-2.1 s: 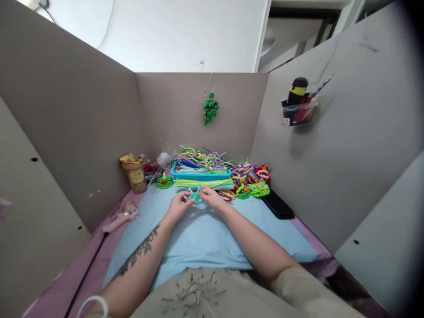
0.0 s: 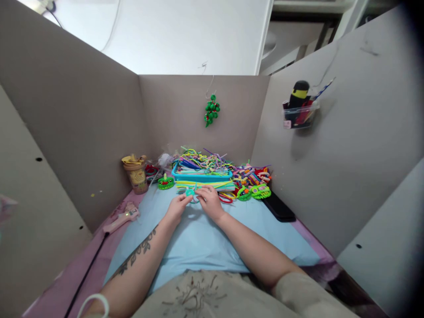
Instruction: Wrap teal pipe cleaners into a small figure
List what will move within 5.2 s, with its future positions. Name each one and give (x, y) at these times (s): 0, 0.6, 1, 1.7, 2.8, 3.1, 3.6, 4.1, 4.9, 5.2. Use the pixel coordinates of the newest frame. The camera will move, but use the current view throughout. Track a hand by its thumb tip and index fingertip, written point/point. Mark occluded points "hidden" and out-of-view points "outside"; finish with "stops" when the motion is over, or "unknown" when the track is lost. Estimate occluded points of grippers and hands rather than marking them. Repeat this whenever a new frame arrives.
small teal woven pipe cleaner figure: (190, 193) (193, 194) (193, 194) (193, 195) (194, 195) (194, 196) (195, 200) (197, 202) (195, 196) (194, 196)
left hand: (193, 196)/(192, 201) (195, 198)/(194, 203) (195, 198)/(196, 200) (195, 199)/(195, 202) (196, 201)/(194, 205) (196, 201)/(193, 205) (196, 204)/(194, 208) (198, 207)/(192, 211) (198, 202)/(192, 208) (196, 201)/(188, 207)
right hand: (198, 197)/(193, 193) (199, 196)/(197, 197) (200, 197)/(197, 192) (200, 199)/(195, 198) (197, 198)/(200, 198) (198, 195)/(199, 194) (200, 197)/(203, 198) stops

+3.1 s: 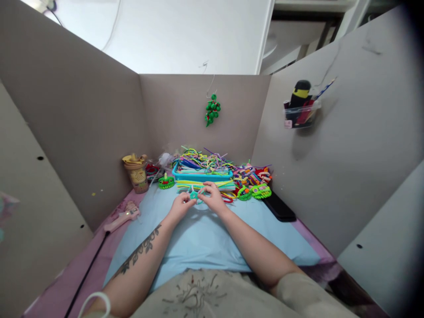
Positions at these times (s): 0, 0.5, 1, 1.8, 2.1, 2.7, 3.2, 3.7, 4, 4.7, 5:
left hand: (196, 200)/(193, 205) (197, 204)/(194, 207) (198, 206)/(192, 210) (199, 202)/(192, 207) (196, 200)/(189, 206) (197, 200)/(190, 206) (196, 200)/(191, 205) (195, 198)/(191, 204) (195, 199)/(190, 205) (191, 195)/(185, 203) (192, 196)/(187, 203)
right hand: (199, 195)/(200, 194) (200, 197)/(203, 197) (200, 197)/(201, 198) (200, 192)/(201, 196) (198, 194)/(200, 197) (198, 194)/(199, 198) (198, 194)/(199, 199) (198, 194)/(198, 197) (198, 194)/(198, 198) (196, 198)/(191, 192) (196, 198)/(191, 193)

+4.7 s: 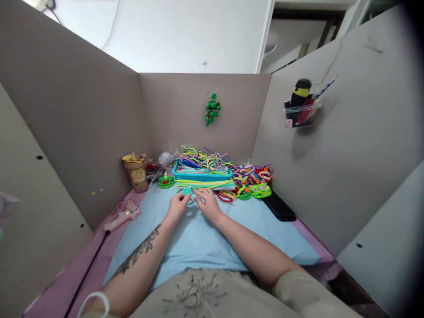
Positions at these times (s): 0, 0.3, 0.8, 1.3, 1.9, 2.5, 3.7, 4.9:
small teal woven pipe cleaner figure: (187, 191) (189, 192) (192, 193) (193, 193) (192, 192) (193, 192) (194, 195) (195, 195)
left hand: (191, 195)/(185, 202) (192, 195)/(187, 202) (195, 197)/(196, 200) (196, 199)/(193, 203) (194, 197)/(190, 203) (195, 197)/(190, 203) (196, 200)/(192, 205) (197, 199)/(195, 203)
right hand: (196, 198)/(191, 192) (196, 197)/(191, 192) (199, 196)/(196, 196) (198, 197)/(197, 199) (199, 195)/(199, 196) (200, 195)/(198, 196) (199, 196)/(198, 199) (199, 202)/(199, 203)

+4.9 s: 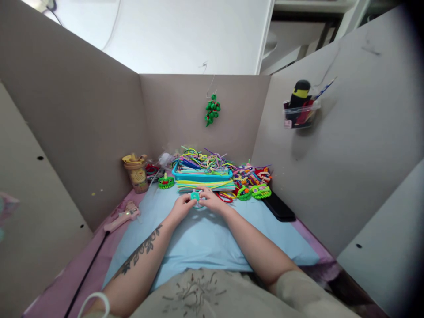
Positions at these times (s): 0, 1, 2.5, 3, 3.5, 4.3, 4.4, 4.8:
right hand: (199, 203)/(199, 203) (199, 197)/(196, 197) (201, 195)/(200, 193) (198, 196)/(202, 200) (198, 193)/(198, 196) stops

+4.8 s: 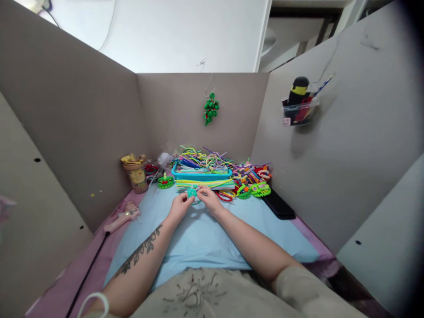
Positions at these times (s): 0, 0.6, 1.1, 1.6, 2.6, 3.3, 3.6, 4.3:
small teal woven pipe cleaner figure: (192, 193) (193, 195) (187, 191) (177, 189) (176, 184) (191, 178) stops
left hand: (194, 197)/(193, 202) (196, 199)/(194, 204) (191, 194)/(188, 200) (182, 189)/(181, 197) (180, 186)/(178, 191) (195, 176)/(194, 181) (193, 173)/(193, 179) (194, 173)/(193, 177)
right hand: (197, 194)/(198, 197) (198, 194)/(198, 197) (211, 182)/(209, 182) (202, 188)/(201, 187) (205, 185)/(204, 183) (202, 190)/(200, 187) (205, 186)/(205, 187) (242, 161)/(243, 164)

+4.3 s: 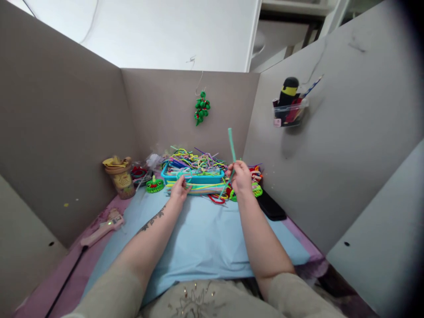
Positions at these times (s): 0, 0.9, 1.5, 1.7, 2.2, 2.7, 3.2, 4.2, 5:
small teal woven pipe cleaner figure: (181, 178) (175, 180) (170, 179) (162, 176) (157, 181) (158, 182) (159, 186) (169, 188) (175, 190)
long teal pipe cleaner: (234, 162) (207, 214) (207, 214) (207, 214) (188, 210) (212, 177) (195, 198) (197, 199) (184, 199)
left hand: (184, 175)/(183, 180) (180, 177)/(179, 182) (174, 177)/(174, 183) (165, 175)/(165, 180) (162, 183)/(161, 186) (164, 185)/(163, 188) (166, 186)/(163, 191) (174, 191)/(170, 198) unknown
right hand: (234, 163)/(235, 166) (224, 180)/(224, 183) (229, 178)/(227, 173) (203, 189)/(202, 191) (190, 209)/(187, 206) (219, 176)/(215, 172) (196, 200)/(194, 201) (189, 202)/(182, 193) (186, 202)/(183, 200)

